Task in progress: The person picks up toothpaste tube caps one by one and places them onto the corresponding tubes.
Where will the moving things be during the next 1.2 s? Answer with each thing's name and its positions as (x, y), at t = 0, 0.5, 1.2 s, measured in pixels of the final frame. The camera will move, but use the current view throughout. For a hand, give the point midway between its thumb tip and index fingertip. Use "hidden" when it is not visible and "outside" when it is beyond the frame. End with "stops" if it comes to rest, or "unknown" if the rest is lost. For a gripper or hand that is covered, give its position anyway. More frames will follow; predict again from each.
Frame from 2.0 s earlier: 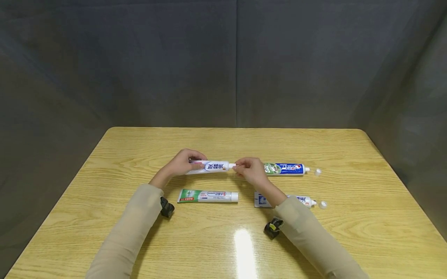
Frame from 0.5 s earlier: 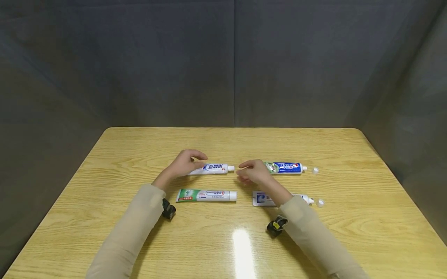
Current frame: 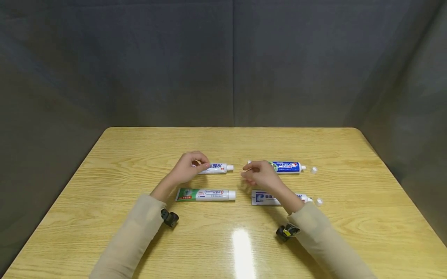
left hand: (212, 165) (221, 172) (238, 179)
right hand: (243, 171) (252, 174) (280, 177)

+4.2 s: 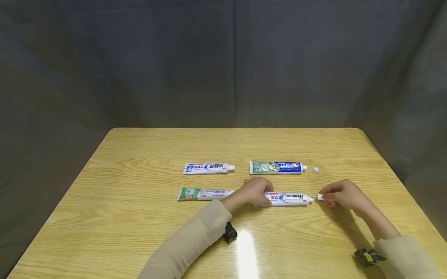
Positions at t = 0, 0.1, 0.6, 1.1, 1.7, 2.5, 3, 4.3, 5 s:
long white toothpaste tube: (282, 199) (282, 199) (283, 201) (282, 199) (282, 192) (284, 191) stops
left hand: (270, 196) (270, 196) (272, 198) (272, 196) (273, 190) (274, 187) stops
right hand: (316, 194) (316, 193) (316, 192) (319, 189) (320, 186) (317, 185) stops

